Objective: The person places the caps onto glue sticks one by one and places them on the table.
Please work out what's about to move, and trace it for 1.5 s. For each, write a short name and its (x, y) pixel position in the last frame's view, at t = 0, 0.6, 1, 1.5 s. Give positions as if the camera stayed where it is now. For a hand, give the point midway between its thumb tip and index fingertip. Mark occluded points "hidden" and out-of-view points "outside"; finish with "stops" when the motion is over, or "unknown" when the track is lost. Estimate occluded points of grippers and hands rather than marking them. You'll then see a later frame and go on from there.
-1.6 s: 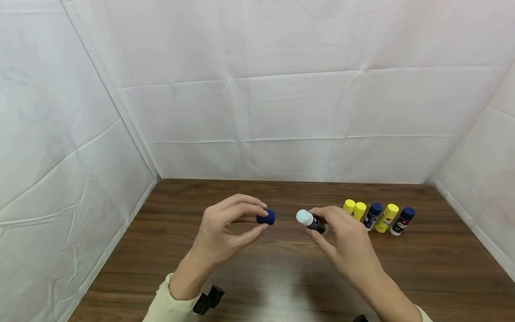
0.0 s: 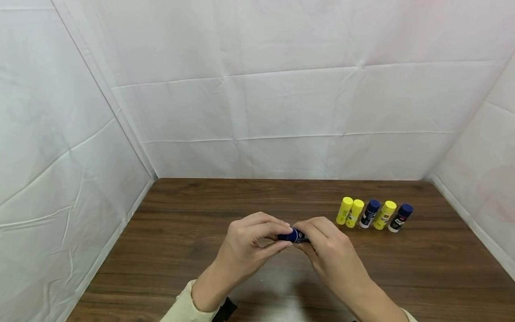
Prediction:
blue glue stick cap: (286, 235) (286, 236) (285, 234) (293, 227)
left hand: (293, 235) (294, 235) (292, 232) (289, 224)

